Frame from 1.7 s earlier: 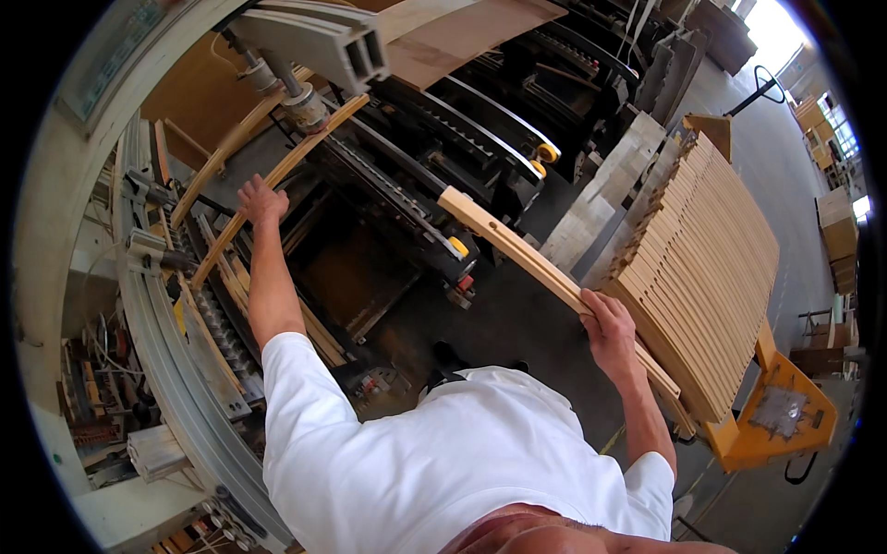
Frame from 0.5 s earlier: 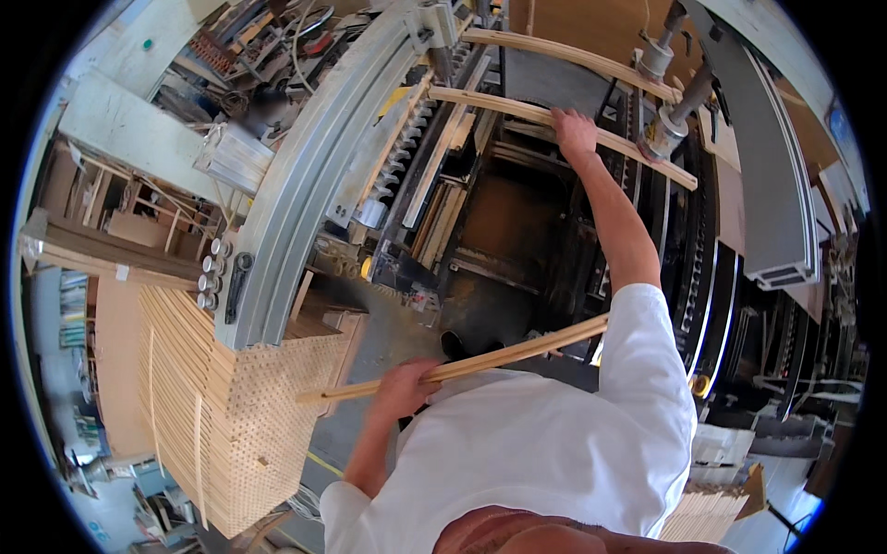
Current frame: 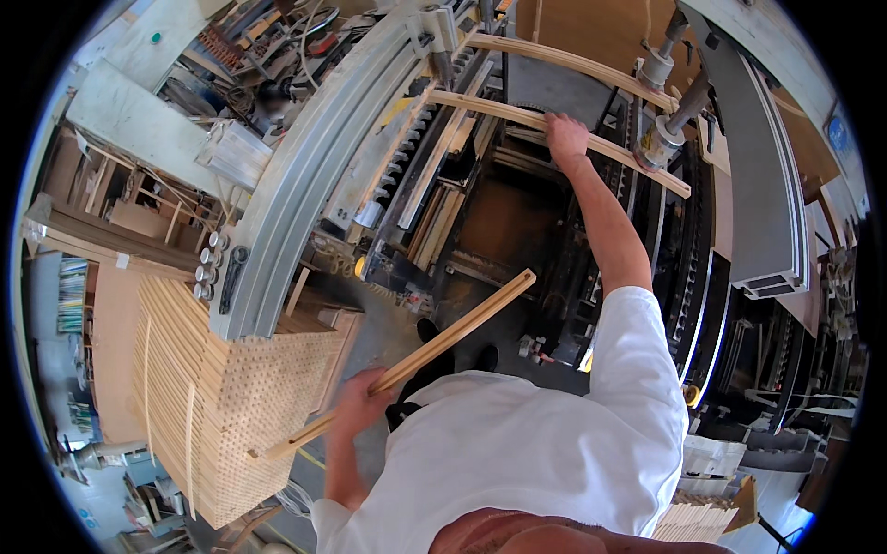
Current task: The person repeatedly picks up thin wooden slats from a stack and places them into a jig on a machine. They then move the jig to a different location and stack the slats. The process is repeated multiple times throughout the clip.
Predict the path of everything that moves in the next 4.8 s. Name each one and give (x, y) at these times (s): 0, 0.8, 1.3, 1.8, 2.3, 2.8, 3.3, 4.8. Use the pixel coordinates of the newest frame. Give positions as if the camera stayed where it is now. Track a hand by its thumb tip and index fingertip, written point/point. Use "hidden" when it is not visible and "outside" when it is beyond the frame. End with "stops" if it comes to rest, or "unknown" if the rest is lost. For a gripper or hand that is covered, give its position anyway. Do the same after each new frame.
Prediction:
curved wooden slat: (399, 371) (165, 435) (180, 339) hidden hidden hidden hidden hidden
curved wooden slat: (565, 130) (564, 122) (564, 122) (564, 122) (564, 122) (564, 122) (564, 128) (396, 353)
curved wooden slat: hidden hidden hidden hidden (527, 532) (529, 528) (572, 484) (564, 130)
left hand: (391, 395)/(387, 373) (173, 441)/(177, 435) (168, 330)/(174, 341) (178, 372)/(168, 362) (433, 456)/(437, 446) (488, 420)/(494, 409) (553, 149)/(557, 118) (393, 376)/(383, 355)
right hand: (551, 126)/(548, 118) (469, 173)/(472, 159) (416, 366)/(419, 350) (457, 427)/(466, 412) (524, 525)/(539, 522) (519, 537)/(533, 533) (557, 503)/(576, 493) (547, 125)/(544, 118)

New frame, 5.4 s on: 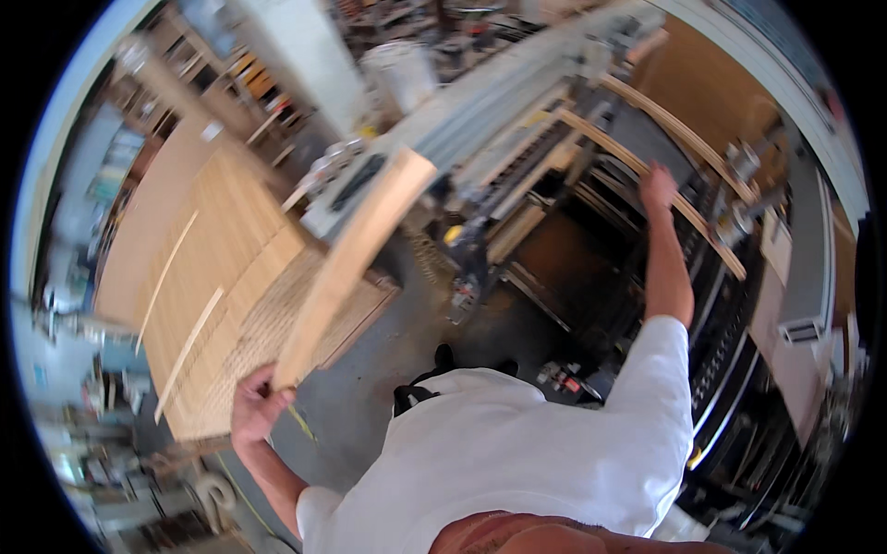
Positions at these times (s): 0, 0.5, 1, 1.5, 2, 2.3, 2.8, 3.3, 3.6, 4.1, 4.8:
curved wooden slat: (333, 284) (193, 298) (214, 255) hidden hidden hidden hidden hidden hidden hidden hidden
curved wooden slat: (661, 186) (652, 185) (652, 185) (652, 185) (652, 185) (652, 185) (663, 185) (604, 299) (540, 339) (466, 337) (403, 334)
curved wooden slat: hidden hidden hidden hidden (486, 542) (473, 532) (535, 512) (673, 355) (666, 233) (660, 186) (663, 187)
left hand: (296, 390)/(291, 366) (194, 277)/(199, 288) (212, 228)/(210, 235) (250, 292)/(242, 263) (359, 340)/(363, 304) (495, 353)/(513, 324) (656, 201)/(667, 174) (600, 315)/(610, 300) (536, 355)/(548, 338) (454, 356)/(453, 336) (353, 389)/(347, 364)
right hand: (650, 173)/(653, 164) (510, 239)/(513, 228) (479, 365)/(486, 356) (487, 483)/(496, 478) (478, 540)/(498, 539) (468, 530)/(487, 525) (524, 518)/(550, 513) (670, 353)/(677, 327) (645, 213)/(637, 190) (641, 172)/(642, 167) (644, 170)/(644, 165)

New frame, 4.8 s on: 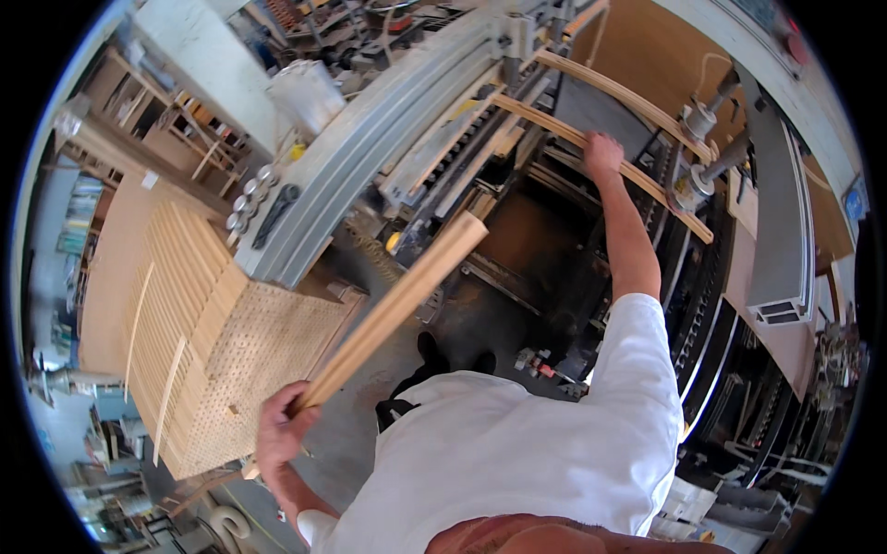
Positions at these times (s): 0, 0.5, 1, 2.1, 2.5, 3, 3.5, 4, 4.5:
curved wooden slat: (353, 353) (148, 373) (171, 288) hidden hidden hidden hidden hidden hidden
curved wooden slat: (613, 159) (611, 151) (611, 151) (611, 151) (611, 151) (611, 151) (611, 151) (611, 151) (588, 203)
curved wooden slat: hidden hidden hidden hidden outside outside outside (525, 549) (624, 403)
left hand: (317, 412)/(307, 389) (152, 380)/(157, 372) (165, 280)/(168, 290) (499, 547)/outside (511, 538)/(536, 553) (511, 538)/(534, 553) (491, 480)/(516, 472) (573, 201)/(581, 170) (579, 208)/(589, 196)
right hand: (590, 144)/(590, 139) (501, 163)/(506, 152) (416, 323)/(420, 313) outside outside outside outside outside (615, 432)/(629, 418)

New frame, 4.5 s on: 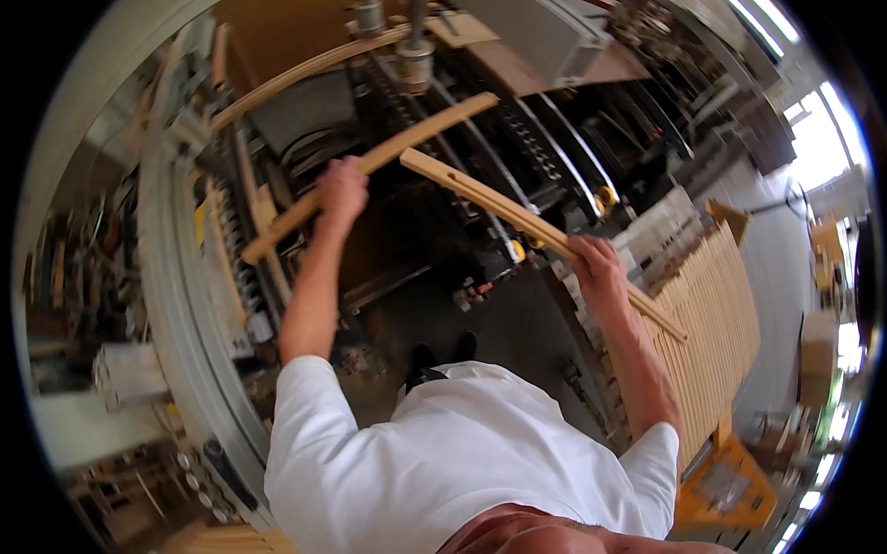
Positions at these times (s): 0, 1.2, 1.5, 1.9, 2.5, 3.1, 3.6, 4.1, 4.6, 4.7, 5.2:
curved wooden slat: (360, 169) (405, 421) (411, 427) (399, 497) outside outside hidden hidden hidden hidden hidden
curved wooden slat: (554, 238) (335, 123) (338, 122) (330, 128) (340, 117) (340, 117) (340, 117) (340, 117) (340, 117) (340, 117) (336, 126)
curved wooden slat: hidden hidden hidden hidden hidden hidden hidden (651, 413) (641, 403) (644, 399) (599, 304)
left hand: (360, 180)/(355, 164) (419, 436)/(397, 431) (424, 443)/(399, 437) (443, 544)/(415, 547) outside outside outside (492, 423)/(473, 407) (480, 335)/(470, 319) (436, 288)/(425, 272) (347, 146)/(333, 123)
right hand: (575, 259)/(570, 241) (332, 126)/(330, 126) (329, 128)/(328, 126) (327, 122)/(324, 113) (357, 386)/(346, 383) (438, 429)/(431, 419) (495, 426)/(486, 415) (622, 394)/(629, 380) (643, 418)/(650, 407) (645, 416)/(651, 404) (617, 343)/(622, 324)

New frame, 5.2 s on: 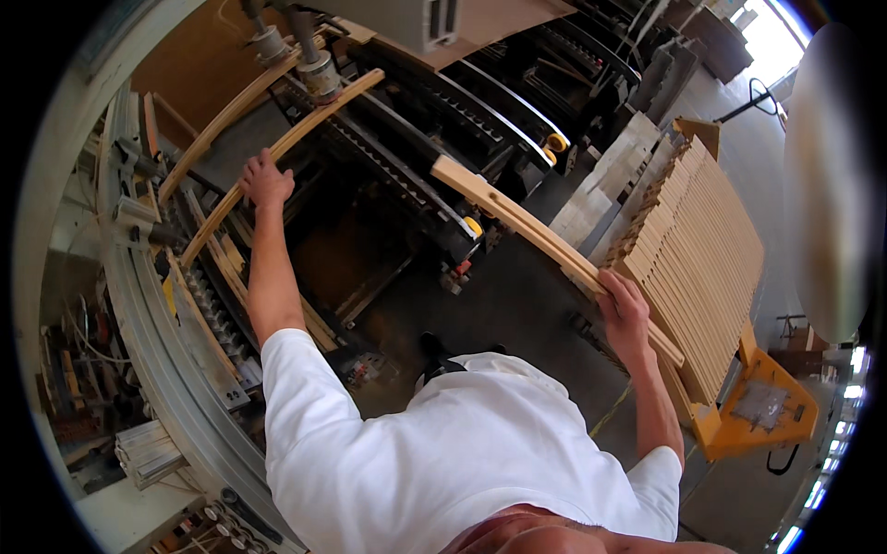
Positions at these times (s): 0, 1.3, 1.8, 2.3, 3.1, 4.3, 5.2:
curved wooden slat: (270, 157) (431, 381) (427, 407) (459, 553) outside hidden hidden
curved wooden slat: (571, 259) (274, 149) (273, 153) (266, 162) (265, 173) stops
curved wooden slat: hidden hidden hidden hidden hidden (660, 353) (633, 324)
left hand: (287, 172)/(268, 154) (448, 375)/(432, 375) (444, 412)/(425, 409) outside outside (426, 489)/(396, 491) (320, 226)/(299, 210)
right hand: (603, 294)/(603, 273) (267, 161)/(261, 159) (270, 160)/(260, 159) (255, 174)/(247, 156) (453, 392)/(441, 386) (593, 343)/(591, 327) (639, 341)/(639, 321)

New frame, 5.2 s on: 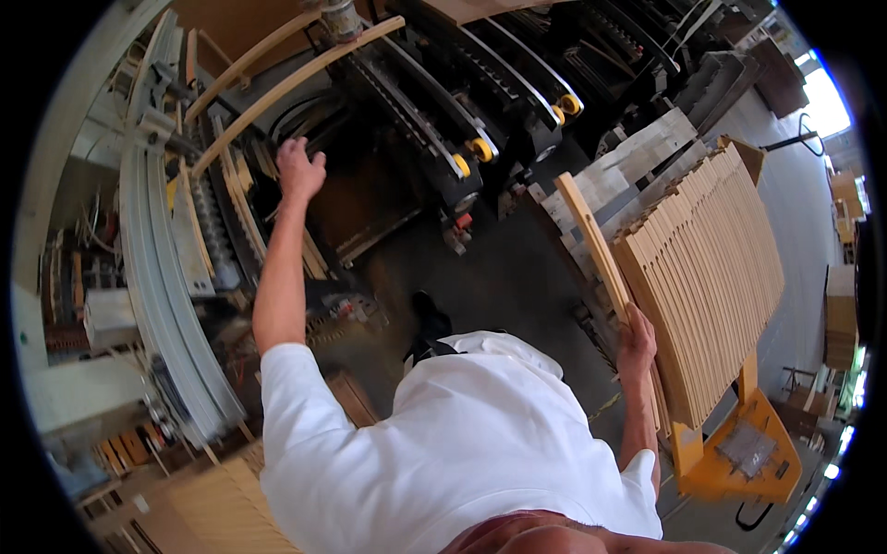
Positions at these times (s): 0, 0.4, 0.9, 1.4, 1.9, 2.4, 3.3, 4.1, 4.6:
curved wooden slat: (283, 86) (286, 92) (342, 239) (364, 294) (359, 310) (339, 404) outside hidden hidden
curved wooden slat: (624, 307) (536, 213) (335, 100) (293, 81) (286, 85) (288, 87) (233, 173) stops
left hand: (321, 154)/(305, 138) (295, 107)/(281, 92) (399, 236)/(391, 220) (406, 294)/(398, 291) (392, 327)/(380, 317) (374, 427)/(355, 420) outside (298, 526)/(284, 518) (489, 316)/(485, 304)
right hand: (628, 329)/(632, 306) (563, 250)/(559, 220) (346, 107)/(327, 101) (294, 90)/(287, 88) (284, 95)/(280, 94) (286, 93)/(280, 89) (333, 326)/(326, 322) (489, 317)/(481, 303) (631, 351)/(640, 330)

